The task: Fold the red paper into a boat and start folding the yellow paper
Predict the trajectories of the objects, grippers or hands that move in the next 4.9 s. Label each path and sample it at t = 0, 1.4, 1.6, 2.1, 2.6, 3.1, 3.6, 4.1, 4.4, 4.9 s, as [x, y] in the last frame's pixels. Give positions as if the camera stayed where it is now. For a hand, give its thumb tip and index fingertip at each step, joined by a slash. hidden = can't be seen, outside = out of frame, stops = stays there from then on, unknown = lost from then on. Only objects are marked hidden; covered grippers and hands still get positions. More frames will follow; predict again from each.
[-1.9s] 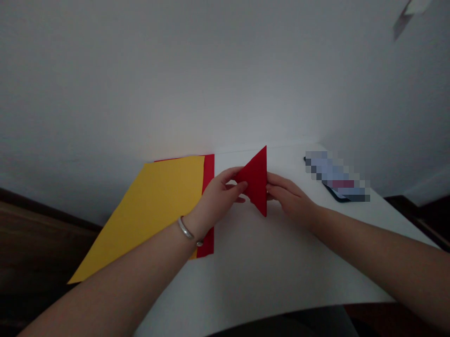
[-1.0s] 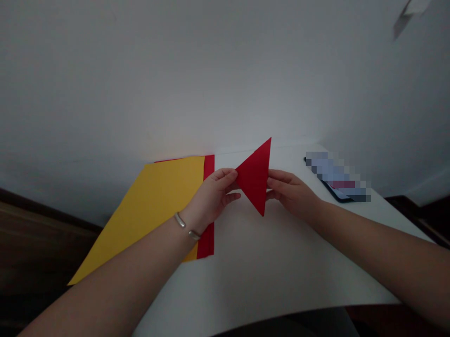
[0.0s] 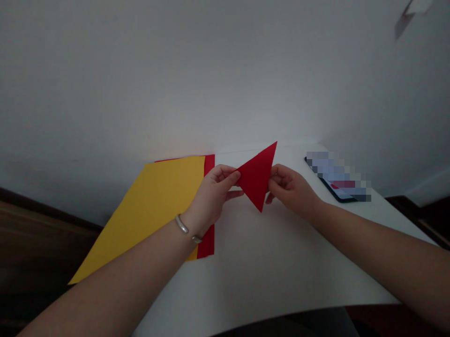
folded red paper: [257, 175] [260, 175] [259, 176] [262, 178] [262, 178] [261, 180] [258, 173] [257, 171] [258, 176] [248, 184]
left hand: [243, 172]/[237, 175] [260, 199]/[256, 162] [260, 201]/[257, 163] [260, 202]/[258, 162] [258, 201]/[258, 162] [253, 195]/[258, 164] [253, 186]/[261, 171] [247, 185]/[252, 171] [246, 182]/[249, 170] [236, 174]/[244, 170]
right hand: [261, 183]/[260, 179] [262, 188]/[257, 177] [257, 190]/[252, 178] [259, 193]/[251, 165] [261, 189]/[252, 184] [257, 189]/[254, 184] [254, 191]/[257, 159] [261, 194]/[246, 191] [260, 195]/[252, 192] [267, 190]/[256, 190]

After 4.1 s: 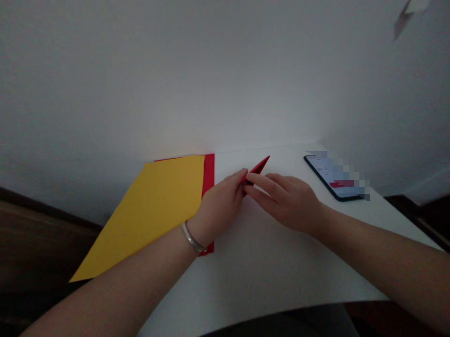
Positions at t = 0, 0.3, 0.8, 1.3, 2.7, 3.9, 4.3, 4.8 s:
folded red paper: [256, 171] [257, 176] [247, 184] [248, 180] [251, 194] [252, 197] [252, 196] [250, 201]
left hand: [246, 185]/[251, 171] [245, 182]/[248, 169] [235, 174]/[243, 170] [239, 180]/[248, 176] [237, 191]/[251, 179] [244, 204]/[254, 187] [247, 210]/[254, 186] [246, 211]/[257, 192]
right hand: [260, 194]/[245, 191] [259, 195]/[251, 192] [266, 190]/[255, 190] [263, 185]/[267, 171] [267, 189]/[252, 180] [265, 195]/[257, 189] [267, 197]/[258, 191] [263, 207]/[252, 206]

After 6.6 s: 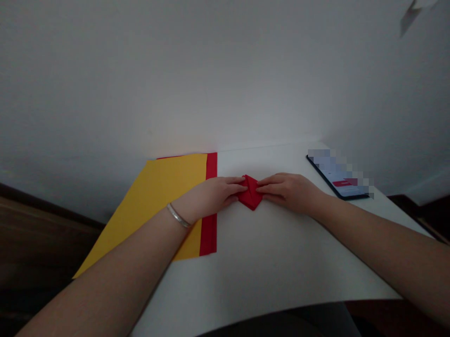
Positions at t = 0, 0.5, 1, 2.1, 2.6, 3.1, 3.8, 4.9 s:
folded red paper: [250, 192] [248, 193] [247, 192] [251, 183] [250, 180] [250, 179] [250, 179] [253, 175]
left hand: [241, 197]/[250, 189] [245, 203]/[252, 188] [242, 201]/[253, 192] [251, 197]/[250, 186] [238, 192]/[249, 187] [238, 192]/[248, 185] [239, 193]/[248, 187] [245, 205]/[253, 184]
right hand: [264, 195]/[256, 192] [256, 205]/[250, 202] [253, 205]/[248, 204] [257, 201]/[252, 195] [249, 199]/[246, 195] [252, 198]/[245, 192] [256, 198]/[253, 194] [256, 192]/[252, 193]

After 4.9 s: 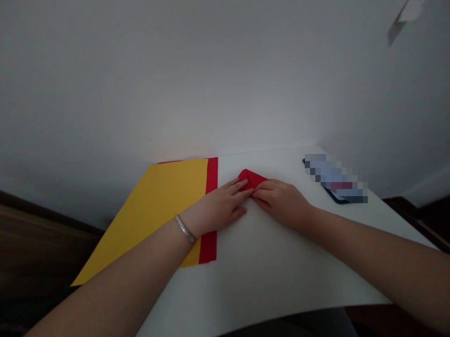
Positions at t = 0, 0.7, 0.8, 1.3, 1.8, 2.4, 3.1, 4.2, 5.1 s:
folded red paper: [252, 182] [250, 184] [250, 184] [249, 185] [247, 186] [247, 187] [246, 189] [247, 182] [248, 178]
left hand: [245, 210]/[252, 190] [244, 218]/[255, 199] [244, 218]/[254, 200] [244, 217]/[255, 202] [245, 217]/[250, 203] [248, 199]/[245, 178] [243, 195]/[241, 175] [244, 184]/[248, 179] [222, 164]/[222, 164]
right hand: [255, 198]/[252, 199] [263, 198]/[256, 198] [264, 196]/[255, 192] [259, 193]/[250, 181] [253, 195]/[245, 178] [250, 197]/[245, 179] [247, 201]/[243, 179] [256, 183]/[251, 179] [266, 169]/[264, 167]

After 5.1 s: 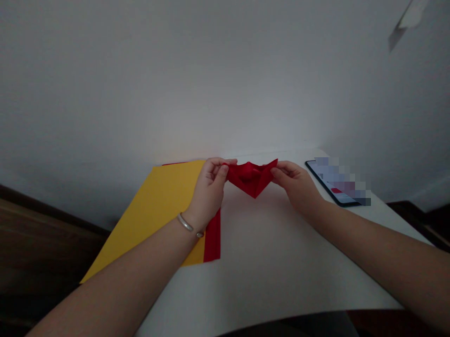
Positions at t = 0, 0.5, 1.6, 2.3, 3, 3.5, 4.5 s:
folded red paper: [252, 178] [253, 167] [255, 174] [255, 177] [257, 174] [256, 173] [252, 173]
left hand: [228, 164]/[228, 165] [214, 160]/[212, 163] [251, 194]/[241, 159] [249, 194]/[245, 168] [239, 184]/[236, 184] [233, 174]/[225, 176] [242, 178]/[237, 165]
right hand: [269, 169]/[267, 168] [282, 161]/[283, 163] [279, 165]/[280, 164] [275, 168]/[281, 166] [278, 164]/[284, 164] [281, 163]/[281, 161] [271, 169]/[271, 165]

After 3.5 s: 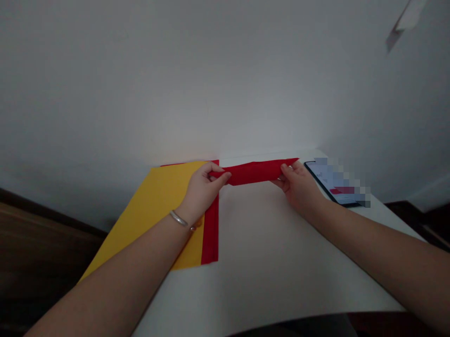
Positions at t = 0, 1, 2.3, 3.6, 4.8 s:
left hand: [231, 174]/[223, 176] [240, 178]/[235, 165] [241, 181]/[236, 161] [246, 179]/[245, 172] [249, 179]/[247, 164]
right hand: [279, 162]/[279, 161] [269, 168]/[269, 165] [259, 182]/[260, 165] [259, 188]/[257, 170] [260, 173]/[245, 173]

